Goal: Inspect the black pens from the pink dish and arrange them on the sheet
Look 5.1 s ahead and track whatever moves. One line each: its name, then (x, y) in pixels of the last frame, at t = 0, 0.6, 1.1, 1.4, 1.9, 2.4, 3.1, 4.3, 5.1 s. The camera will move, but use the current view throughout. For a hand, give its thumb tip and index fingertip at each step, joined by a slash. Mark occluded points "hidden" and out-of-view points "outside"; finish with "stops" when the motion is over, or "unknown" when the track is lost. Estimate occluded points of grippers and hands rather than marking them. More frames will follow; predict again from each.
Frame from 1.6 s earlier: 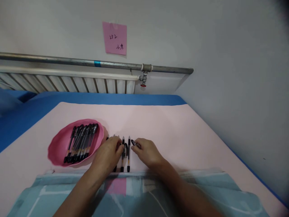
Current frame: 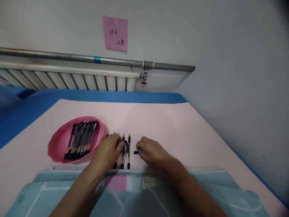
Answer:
black and clear pen cap: (138, 152) (140, 146) (134, 148) stops
black gel pen: hidden hidden hidden hidden hidden hidden hidden (141, 150) (132, 151)
black and clear pen cap: hidden hidden hidden hidden hidden hidden hidden (144, 138) (148, 130)
left hand: (122, 141)/(122, 143) (123, 141)/(122, 143) (122, 140)/(121, 143) (122, 141)/(121, 143) (120, 139)/(120, 140) (84, 127)/(84, 129) (91, 127)/(89, 132) (146, 143)/(146, 153) (137, 140)/(137, 142)
right hand: (141, 151)/(138, 150) (141, 143)/(138, 144) (138, 146)/(134, 144) (136, 153)/(132, 146) (134, 151)/(131, 145) (136, 142)/(133, 142) (136, 144)/(134, 147) (147, 130)/(141, 138) (147, 128)/(146, 133)

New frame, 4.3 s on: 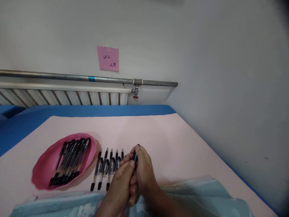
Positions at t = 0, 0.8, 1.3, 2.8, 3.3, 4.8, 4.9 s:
black gel pen: (133, 166) (124, 168) (123, 162) (131, 164) (132, 167) (128, 168) (128, 168)
black and clear pen cap: (136, 153) (139, 144) (130, 156) (135, 151) (133, 154) (136, 156) (136, 158)
left hand: (137, 158)/(138, 169) (128, 156)/(129, 158) (124, 155)/(124, 152) (113, 147)/(115, 147) (119, 164)/(124, 163) stops
right hand: (138, 144)/(133, 153) (138, 142)/(137, 148) (127, 159)/(127, 162) (130, 154)/(133, 159) (132, 157)/(133, 161) (134, 155)/(135, 153) (135, 155)/(135, 156)

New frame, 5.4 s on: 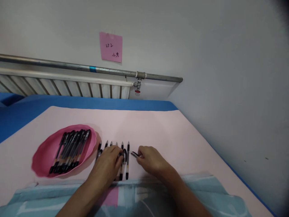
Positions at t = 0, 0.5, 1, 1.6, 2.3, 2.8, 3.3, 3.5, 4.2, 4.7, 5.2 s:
left hand: (121, 155)/(124, 153) (117, 151)/(119, 149) (110, 145)/(111, 143) (109, 145)/(111, 143) (110, 145)/(112, 143) (121, 158)/(126, 159) (121, 158)/(124, 156) (121, 159)/(126, 157) (112, 147)/(116, 144) (82, 139)/(79, 141) (83, 134)/(81, 141)
right hand: (140, 157)/(139, 158) (138, 160)/(136, 153) (138, 158)/(138, 157) (142, 156)/(139, 156) (140, 152)/(134, 153) (134, 152)/(131, 151) (131, 163)/(131, 155) (131, 162)/(132, 155) (131, 159)/(130, 154) (130, 149)/(131, 154) (130, 149)/(131, 154)

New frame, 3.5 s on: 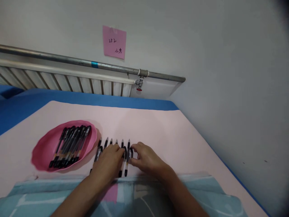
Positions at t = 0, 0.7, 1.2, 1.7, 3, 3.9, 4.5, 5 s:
black gel pen: hidden hidden hidden (81, 138) (132, 159) (126, 149) (129, 149) (133, 147)
black and clear pen cap: hidden hidden hidden (85, 127) (135, 145) (143, 138) (138, 154) (144, 153)
left hand: (121, 156)/(125, 154) (113, 144)/(117, 141) (82, 135)/(79, 137) (84, 130)/(81, 137) (135, 154)/(135, 153) (126, 147)/(131, 149) (130, 149)/(130, 156) (131, 149)/(130, 157)
right hand: (131, 160)/(131, 153) (131, 156)/(130, 151) (130, 147)/(131, 152) (131, 147)/(131, 152) (138, 139)/(131, 145) (142, 135)/(142, 136) (130, 143)/(132, 148) (137, 137)/(136, 141)

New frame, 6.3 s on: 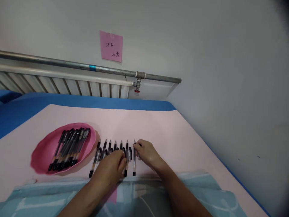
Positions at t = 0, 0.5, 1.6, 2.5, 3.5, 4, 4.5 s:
left hand: (124, 158)/(125, 162) (126, 162)/(128, 166) (130, 166)/(132, 171) (129, 164)/(130, 169) (122, 156)/(124, 157) (117, 151)/(118, 151) (115, 151)/(117, 150)
right hand: (134, 144)/(136, 150) (134, 146)/(134, 150) (134, 149)/(134, 152) (142, 146)/(141, 149) (140, 154)/(136, 143) (140, 159)/(136, 148) (143, 159)/(139, 155)

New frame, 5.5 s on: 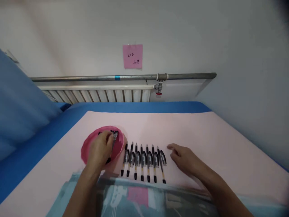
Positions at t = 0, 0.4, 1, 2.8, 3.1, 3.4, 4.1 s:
black gel pen: hidden hidden hidden (159, 160) (160, 161) (150, 163) (176, 152)
black and clear pen cap: hidden hidden hidden (159, 147) (175, 140) (166, 144) (185, 138)
left hand: (113, 135)/(114, 136) (109, 140)/(105, 142) (109, 143)/(107, 143) unknown
right hand: (173, 153)/(167, 147) (171, 152)/(166, 148) (171, 152)/(166, 148) (162, 142)/(156, 148) (178, 136)/(170, 138) (165, 146)/(165, 145) (179, 140)/(180, 145)

